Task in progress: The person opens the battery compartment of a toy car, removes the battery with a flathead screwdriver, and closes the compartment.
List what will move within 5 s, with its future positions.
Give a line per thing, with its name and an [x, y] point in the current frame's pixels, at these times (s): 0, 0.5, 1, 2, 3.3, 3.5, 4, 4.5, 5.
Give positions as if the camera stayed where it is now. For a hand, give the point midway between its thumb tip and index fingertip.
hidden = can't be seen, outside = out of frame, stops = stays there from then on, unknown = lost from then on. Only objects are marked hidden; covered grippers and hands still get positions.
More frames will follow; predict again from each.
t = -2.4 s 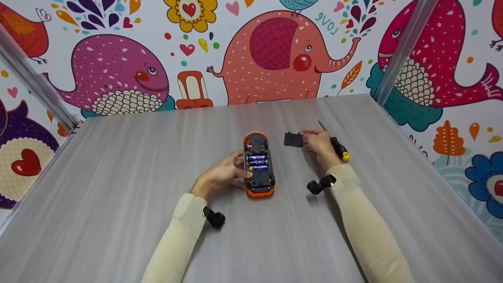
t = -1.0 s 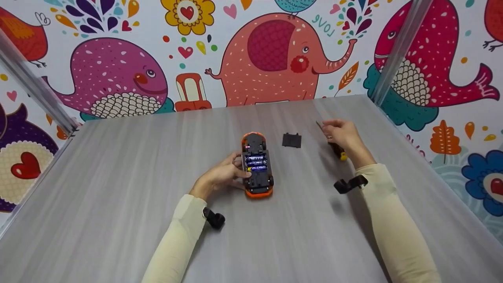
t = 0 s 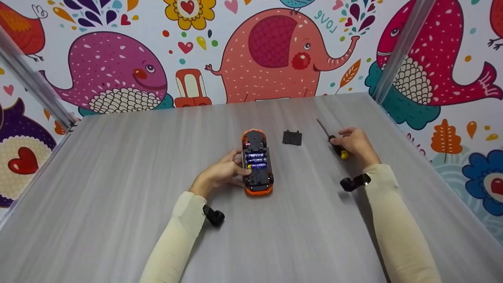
black and yellow screwdriver: [333, 141] [333, 140] [333, 141] [335, 124] [317, 117] [312, 117] [302, 123] stops
right hand: [334, 142] [334, 149] [336, 151] [345, 119] [334, 100] [329, 101] [315, 109] [312, 110] [310, 110]

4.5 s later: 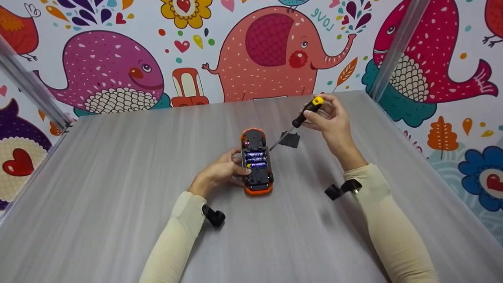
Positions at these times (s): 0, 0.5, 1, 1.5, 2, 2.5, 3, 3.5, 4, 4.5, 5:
black and yellow screwdriver: [297, 123] [297, 122] [293, 125] [292, 126] [291, 126] [289, 127] [284, 129] [287, 127] [291, 126] [290, 127] [292, 131]
right hand: [310, 108] [308, 108] [304, 112] [302, 114] [300, 114] [298, 115] [288, 121] [294, 118] [302, 115] [300, 117] [304, 120]

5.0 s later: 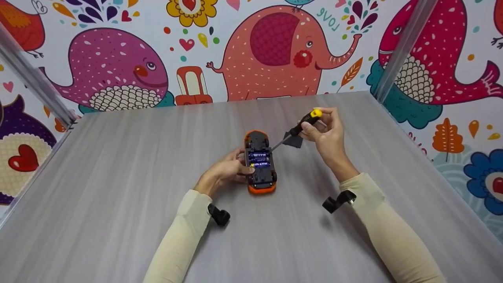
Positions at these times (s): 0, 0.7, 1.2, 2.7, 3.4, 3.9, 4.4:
right hand: [308, 120] [318, 121] [321, 124] [311, 120] [298, 127] [294, 129] [302, 127]

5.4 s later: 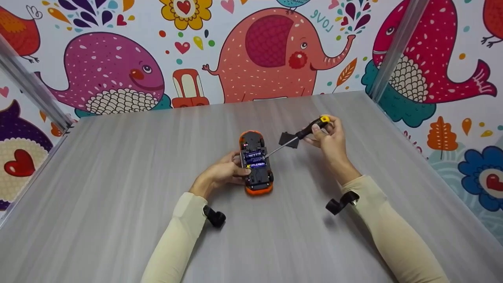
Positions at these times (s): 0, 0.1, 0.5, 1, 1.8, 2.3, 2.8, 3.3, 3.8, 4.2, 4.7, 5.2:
right hand: [317, 124] [318, 122] [316, 118] [312, 129] [310, 132] [309, 133] [307, 134] [311, 133] [317, 134] [318, 135] [318, 133] [329, 124]

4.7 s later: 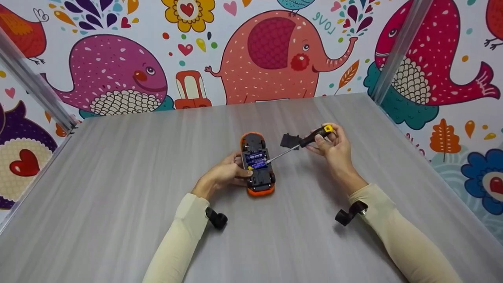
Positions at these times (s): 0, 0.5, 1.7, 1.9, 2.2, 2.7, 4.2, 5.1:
black and yellow screwdriver: [303, 144] [311, 134] [338, 125] [338, 126] [338, 126] [340, 127] [333, 141] [333, 141]
right hand: [319, 135] [330, 126] [350, 123] [349, 124] [348, 127] [348, 130] [346, 147] [337, 135]

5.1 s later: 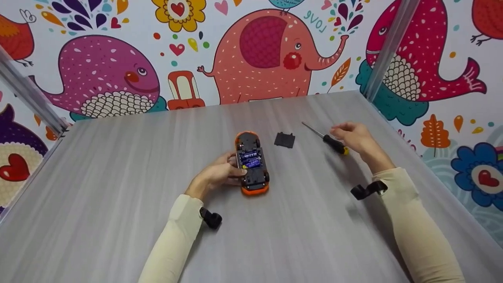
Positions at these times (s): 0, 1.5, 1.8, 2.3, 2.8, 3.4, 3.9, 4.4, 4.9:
orange toy car: [251, 163] [253, 164] [254, 165] [253, 166] [253, 168] [252, 168] [254, 161] [256, 148] [254, 149]
left hand: [244, 166] [245, 165] [248, 167] [246, 167] [245, 167] [244, 166] [242, 161] [238, 159] [233, 156]
right hand: [330, 133] [292, 152] [285, 152] [270, 143] [263, 142] [263, 145] [269, 138] [275, 132] [275, 136]

